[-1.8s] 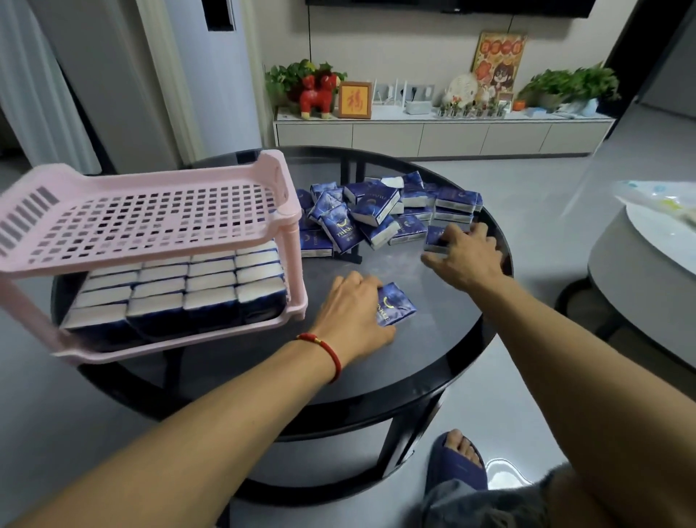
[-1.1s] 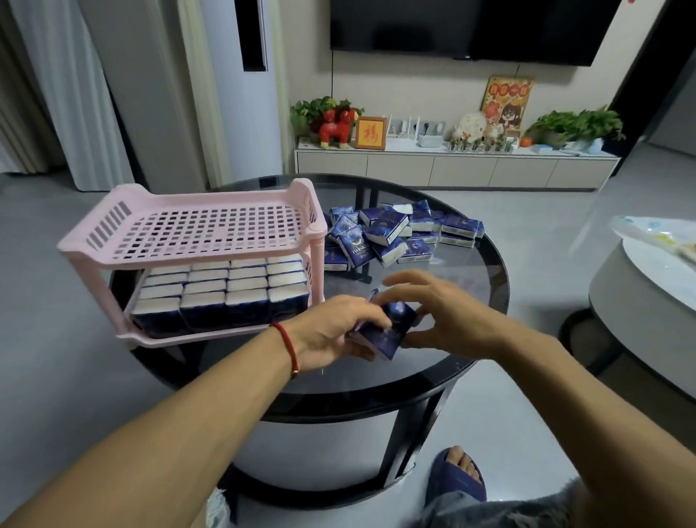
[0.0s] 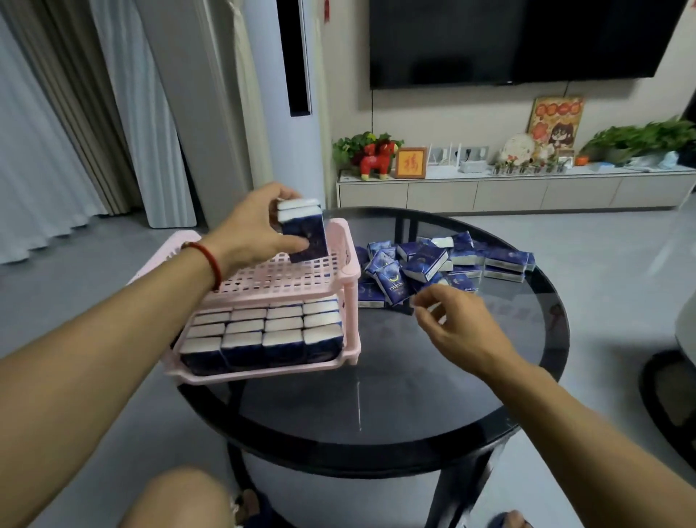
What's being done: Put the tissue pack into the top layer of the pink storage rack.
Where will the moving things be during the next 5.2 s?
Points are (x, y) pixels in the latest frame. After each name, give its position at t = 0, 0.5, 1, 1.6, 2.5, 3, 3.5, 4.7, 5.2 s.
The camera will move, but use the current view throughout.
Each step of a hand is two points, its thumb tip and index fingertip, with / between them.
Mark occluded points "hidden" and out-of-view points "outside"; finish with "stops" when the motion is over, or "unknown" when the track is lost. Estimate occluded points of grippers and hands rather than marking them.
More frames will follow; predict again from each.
blue tissue pack: (303, 234) (314, 237) (315, 237) (311, 214) stops
blue tissue pack: (425, 262) (425, 262) (421, 265) (427, 269) (406, 356) (399, 362) (388, 355) (306, 221) (311, 223)
blue tissue pack: hidden hidden hidden hidden (434, 275) (436, 354) (397, 380) (308, 252) (316, 251)
left hand: (303, 250)/(302, 209) (314, 249)/(317, 214) (311, 252)/(308, 192) (406, 294)/(406, 295) (399, 357)/(402, 353) (399, 355)/(400, 339) (390, 394)/(387, 350) (302, 251)/(306, 219) (313, 267)/(307, 197)
right hand: (418, 308)/(415, 306) (435, 290)/(435, 272) (415, 273)/(430, 247) (431, 275)/(445, 251) (444, 282)/(437, 269) (452, 329)/(433, 327) (403, 372)/(397, 330) (389, 270)/(380, 260) (398, 274)/(388, 267)

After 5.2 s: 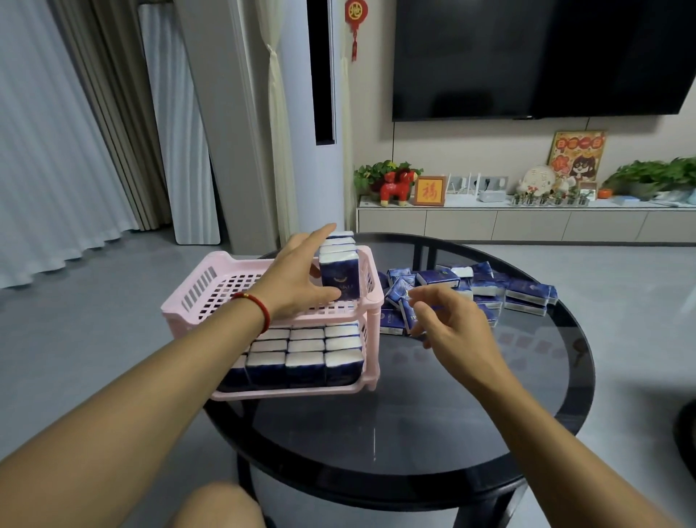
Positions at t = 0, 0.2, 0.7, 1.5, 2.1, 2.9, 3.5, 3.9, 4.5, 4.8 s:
blue tissue pack: (414, 316) (414, 316) (417, 315) (420, 335) (421, 382) (420, 401) (420, 387) (422, 380) (356, 313) (324, 240)
blue tissue pack: (443, 321) (443, 321) (443, 321) (443, 321) (446, 317) (466, 380) (428, 416) (426, 413) (366, 354) (327, 275)
left hand: (337, 292)/(334, 225) (338, 287)/(339, 231) (343, 292)/(333, 222) (414, 395)/(426, 368) (412, 383)/(411, 373) (406, 406)/(417, 373) (432, 431)/(410, 383) (424, 418)/(419, 362) (359, 355)/(361, 301) (320, 273)/(328, 232)
right hand: (419, 302)/(410, 295) (429, 308)/(418, 305) (425, 337)/(433, 316) (424, 346)/(433, 306) (466, 330)/(456, 308) (474, 354)/(472, 375) (427, 408)/(418, 367) (431, 406)/(423, 372) (440, 322)/(418, 321) (432, 314)/(415, 325)

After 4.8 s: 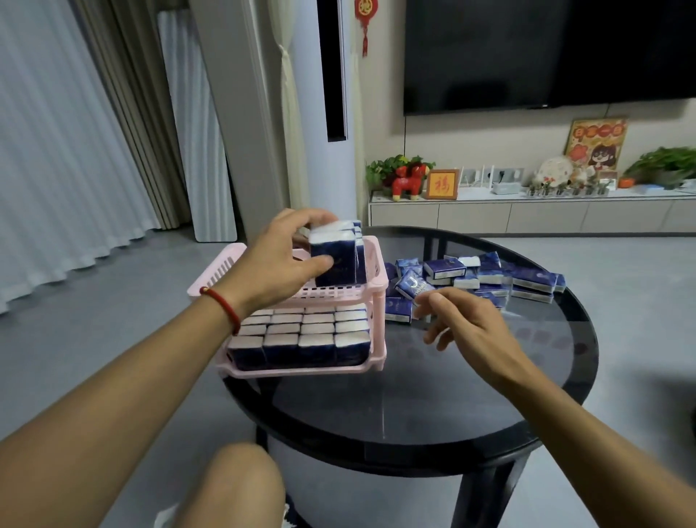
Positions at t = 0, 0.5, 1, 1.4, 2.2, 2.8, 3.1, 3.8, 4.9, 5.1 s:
blue tissue pack: (332, 228) (346, 246) stops
blue tissue pack: (334, 259) (347, 271) (350, 270) (350, 270) (347, 272) (337, 254) stops
blue tissue pack: (478, 301) (478, 301) (478, 301) (478, 301) (478, 301) (462, 327) (457, 337) (362, 280) (348, 273) (348, 273)
left hand: (328, 258)/(335, 221) (344, 288)/(341, 231) (353, 297)/(331, 217) (352, 295)/(336, 221) (344, 283)/(320, 205) (423, 352)/(438, 335) (434, 370)/(419, 347) (329, 316)/(318, 285) (343, 281)/(346, 247) (343, 281)/(350, 250)
right hand: (432, 295)/(417, 306) (396, 269)/(397, 240) (350, 279)/(349, 224) (348, 278)/(346, 222) (488, 332)/(499, 296) (458, 343)/(472, 328) (461, 374)/(459, 314) (373, 290)/(370, 256) (363, 275)/(361, 250) (355, 281)/(351, 255)

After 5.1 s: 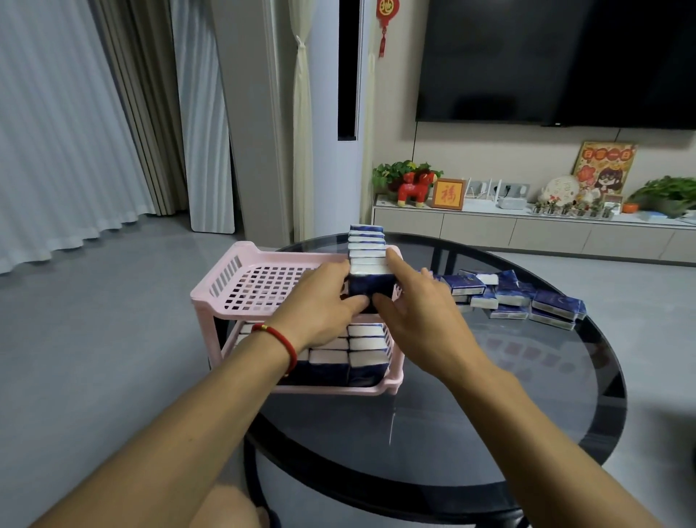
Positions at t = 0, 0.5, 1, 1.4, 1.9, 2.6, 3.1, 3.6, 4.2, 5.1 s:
blue tissue pack: (436, 306) (436, 306) (430, 303) (448, 334) (421, 401) (449, 403) (423, 403) (392, 378) (316, 225) (333, 230)
blue tissue pack: (418, 327) (418, 327) (418, 327) (418, 327) (418, 327) (493, 392) (428, 435) (402, 418) (320, 252) (330, 255)
left hand: (366, 295)/(375, 261) (381, 304)/(359, 254) (384, 368)/(402, 352) (451, 379)/(440, 363) (418, 412)/(418, 384) (450, 408)/(452, 387) (424, 444)/(424, 394) (395, 422)/(399, 358) (313, 259)/(321, 229) (331, 268)/(331, 218)
right hand: (380, 297)/(377, 267) (465, 324)/(465, 305) (434, 322)/(444, 303) (446, 351)/(451, 348) (434, 360)/(414, 321) (481, 403)/(482, 337) (430, 444)/(418, 374) (417, 398)/(411, 342) (400, 302)/(403, 263) (398, 306)/(398, 268)

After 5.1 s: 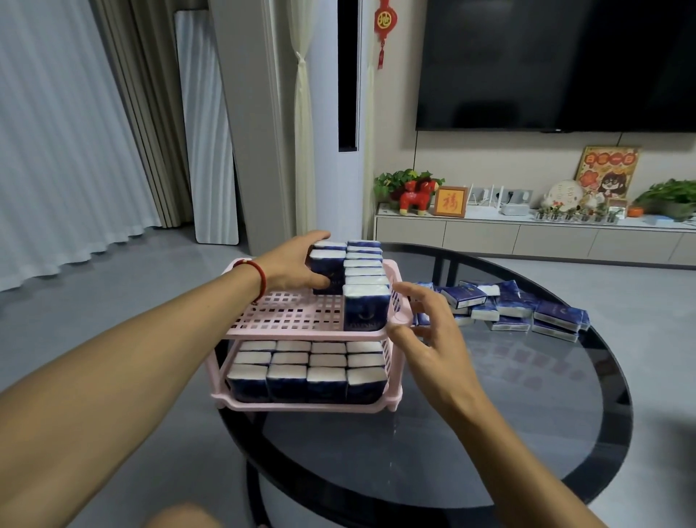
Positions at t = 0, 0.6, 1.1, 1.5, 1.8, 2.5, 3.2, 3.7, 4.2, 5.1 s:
blue tissue pack: hidden hidden (404, 302) (414, 342) (448, 400) (457, 419) (467, 407) (379, 385) (305, 260) (328, 260)
blue tissue pack: (428, 311) (428, 311) (426, 306) (450, 342) (482, 420) (477, 422) (468, 435) (388, 425) (306, 290) (326, 284)
left hand: (329, 284)/(329, 233) (322, 276)/(311, 209) (319, 363)/(340, 357) (391, 438)/(426, 427) (471, 454)/(465, 403) (456, 417)/(452, 397) (467, 452)/(465, 397) (391, 432)/(386, 379) (307, 297)/(321, 255) (331, 304)/(322, 255)
right hand: (394, 324)/(393, 285) (439, 326)/(440, 310) (395, 335)/(396, 305) (425, 369)/(418, 339) (483, 437)/(459, 392) (466, 453)/(452, 393) (477, 435)/(467, 395) (436, 390)/(422, 364) (422, 339)/(413, 329) (417, 335)/(407, 326)

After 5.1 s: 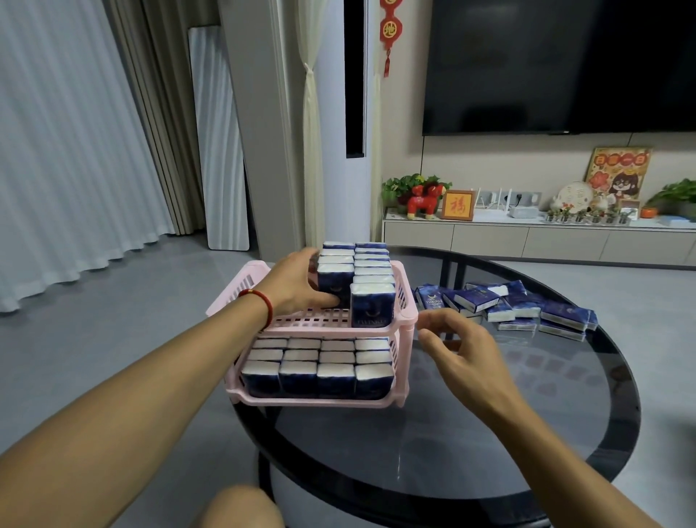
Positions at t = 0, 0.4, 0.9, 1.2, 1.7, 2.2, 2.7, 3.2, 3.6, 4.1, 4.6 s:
blue tissue pack: (476, 299) (476, 299) (476, 299) (476, 299) (486, 297) (463, 370) (468, 388) (476, 399) (450, 412) (448, 395) (374, 349)
blue tissue pack: hidden hidden hidden hidden hidden (491, 308) (496, 313) (529, 386) (476, 421) (451, 425) (377, 388)
left hand: (340, 303)/(331, 256) (337, 306)/(341, 260) (297, 281)/(308, 245) (443, 402)/(472, 389) (462, 396)/(473, 381) (458, 376)/(461, 376) (459, 383)/(448, 372) (469, 380)/(465, 371) (475, 428)/(467, 386) (455, 439)/(446, 384) (380, 397)/(369, 343)
right hand: (422, 331)/(412, 322) (425, 314)/(411, 311) (458, 351)/(458, 339) (478, 341)/(478, 316) (495, 308)/(489, 302) (502, 346)/(501, 346) (500, 335)/(494, 317) (546, 391)/(529, 356) (485, 420)/(476, 378) (459, 429)/(451, 381) (435, 364)/(413, 348)

